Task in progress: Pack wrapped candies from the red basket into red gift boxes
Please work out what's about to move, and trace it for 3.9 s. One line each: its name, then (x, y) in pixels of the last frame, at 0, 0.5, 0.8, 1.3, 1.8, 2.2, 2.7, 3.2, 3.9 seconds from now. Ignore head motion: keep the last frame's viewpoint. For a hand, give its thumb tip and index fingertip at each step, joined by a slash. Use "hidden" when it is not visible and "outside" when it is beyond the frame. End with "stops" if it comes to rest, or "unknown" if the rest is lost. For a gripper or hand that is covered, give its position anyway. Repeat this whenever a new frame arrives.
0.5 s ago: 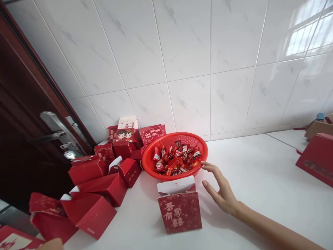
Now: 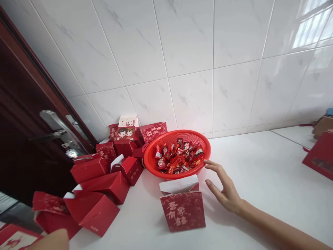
right hand: (208, 178)/(205, 167) (207, 181)/(203, 170) (206, 183)/(202, 171) (206, 183)/(201, 173) stops

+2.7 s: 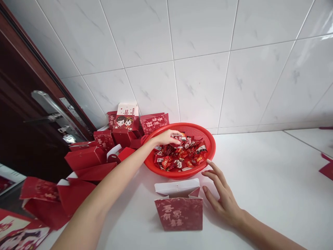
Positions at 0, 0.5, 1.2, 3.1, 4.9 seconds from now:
left hand: (180, 144)/(184, 136) (180, 146)/(179, 144) (199, 144)/(197, 142) (188, 156)/(191, 150) unknown

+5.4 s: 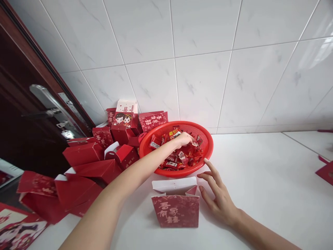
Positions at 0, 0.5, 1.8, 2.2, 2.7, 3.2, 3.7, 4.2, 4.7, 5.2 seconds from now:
right hand: (205, 185)/(197, 179) (204, 184)/(197, 180) (188, 135)/(189, 131) (189, 135)/(189, 133) (193, 133)/(194, 132) (191, 131)/(191, 132) (191, 133)/(191, 133) (188, 129)/(188, 132) stops

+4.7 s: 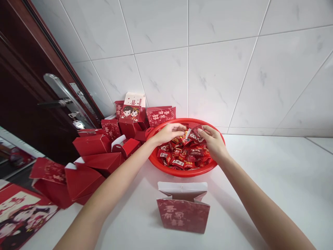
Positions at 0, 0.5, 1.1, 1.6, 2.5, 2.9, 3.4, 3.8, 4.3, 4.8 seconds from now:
left hand: (186, 135)/(187, 132) (176, 157)/(183, 151) (195, 131)/(189, 128) (199, 130)/(192, 131) (169, 152)/(173, 148) (164, 162)/(175, 153) (171, 151)/(176, 148) (182, 139)/(183, 138) (179, 136)/(183, 135) (170, 142)/(178, 137)

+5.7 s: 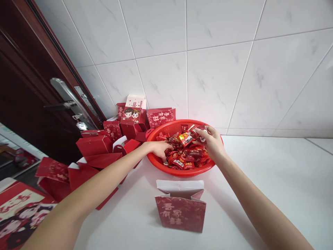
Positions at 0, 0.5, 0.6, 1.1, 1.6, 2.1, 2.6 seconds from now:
left hand: (165, 163)/(174, 150) (168, 169)/(175, 153) (171, 165)/(176, 154) (172, 169)/(181, 152) (173, 150)/(176, 134) (171, 169)/(178, 164) (168, 166)/(177, 166)

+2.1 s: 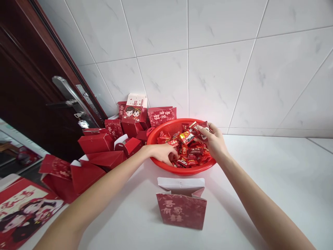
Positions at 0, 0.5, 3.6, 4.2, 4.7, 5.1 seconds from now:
left hand: (172, 167)/(178, 162) (169, 165)/(178, 165) (171, 157)/(171, 160) (170, 152)/(170, 155) (175, 145)/(174, 143) (179, 139)/(178, 138)

